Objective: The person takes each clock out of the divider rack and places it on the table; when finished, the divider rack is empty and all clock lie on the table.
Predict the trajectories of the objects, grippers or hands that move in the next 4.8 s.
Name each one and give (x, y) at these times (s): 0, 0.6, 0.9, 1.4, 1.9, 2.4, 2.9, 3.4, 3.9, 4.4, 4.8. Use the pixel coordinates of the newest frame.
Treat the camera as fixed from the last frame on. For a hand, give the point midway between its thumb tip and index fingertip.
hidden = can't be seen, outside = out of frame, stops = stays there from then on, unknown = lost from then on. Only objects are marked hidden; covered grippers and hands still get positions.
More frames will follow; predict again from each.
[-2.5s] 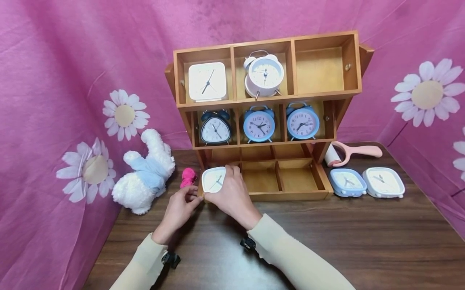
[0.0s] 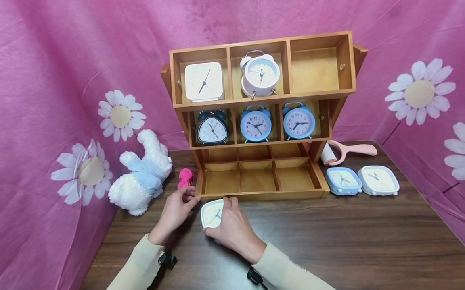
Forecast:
right hand: (218, 217) (219, 215) (220, 213) (221, 209) (225, 201) (247, 192) (285, 163) (317, 134) (315, 125) (315, 124) (309, 124)

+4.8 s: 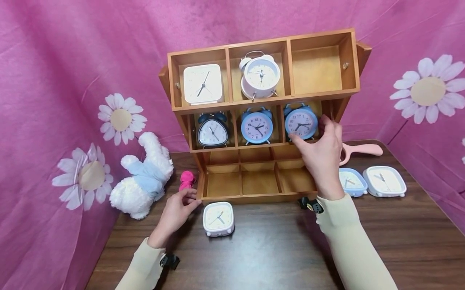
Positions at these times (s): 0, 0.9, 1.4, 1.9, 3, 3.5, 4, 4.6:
blue twin-bell alarm clock: (301, 123) (301, 124) (305, 122) (312, 121) (303, 136) (293, 156) (280, 176) (266, 204)
right hand: (312, 124) (309, 127) (312, 124) (319, 122) (313, 139) (301, 159) (289, 180) (275, 208)

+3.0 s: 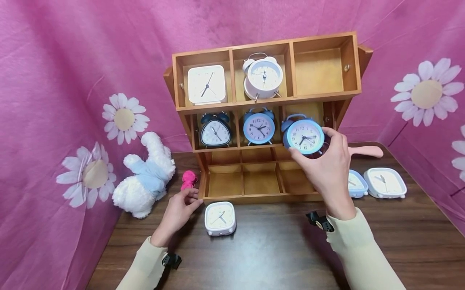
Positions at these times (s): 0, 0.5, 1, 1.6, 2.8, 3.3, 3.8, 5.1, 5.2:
blue twin-bell alarm clock: (304, 137) (295, 156) (282, 176) (268, 204) (262, 221) stops
right hand: (314, 139) (303, 160) (291, 180) (277, 208) (269, 225) (268, 224) (266, 225) (268, 196) (270, 189)

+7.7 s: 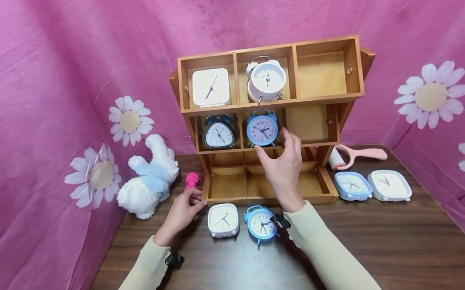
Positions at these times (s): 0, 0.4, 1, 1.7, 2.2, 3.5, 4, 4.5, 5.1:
blue twin-bell alarm clock: (262, 130) (262, 130) (262, 130) (261, 130) (261, 131) (263, 130) (270, 137) (280, 145) (293, 163)
right hand: (274, 137) (273, 136) (270, 134) (268, 133) (266, 131) (268, 130) (275, 138) (286, 147) (300, 166)

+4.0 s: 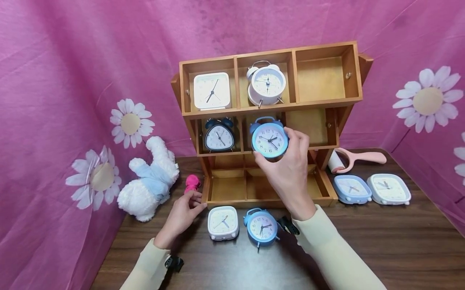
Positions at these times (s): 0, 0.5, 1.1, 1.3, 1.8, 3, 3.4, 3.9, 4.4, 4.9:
blue twin-bell alarm clock: (270, 140) (280, 148) (292, 166) (293, 175) (295, 195) (300, 225) (300, 226) stops
right hand: (275, 141) (286, 149) (299, 168) (301, 177) (302, 199) (308, 229) (308, 229) stops

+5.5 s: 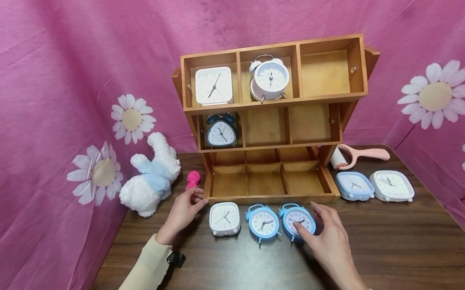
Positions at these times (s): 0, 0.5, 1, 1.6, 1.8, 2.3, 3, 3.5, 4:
right hand: (310, 216) (305, 204) (289, 193) (267, 186) (260, 180) (246, 166) (232, 150) (228, 141) (224, 134)

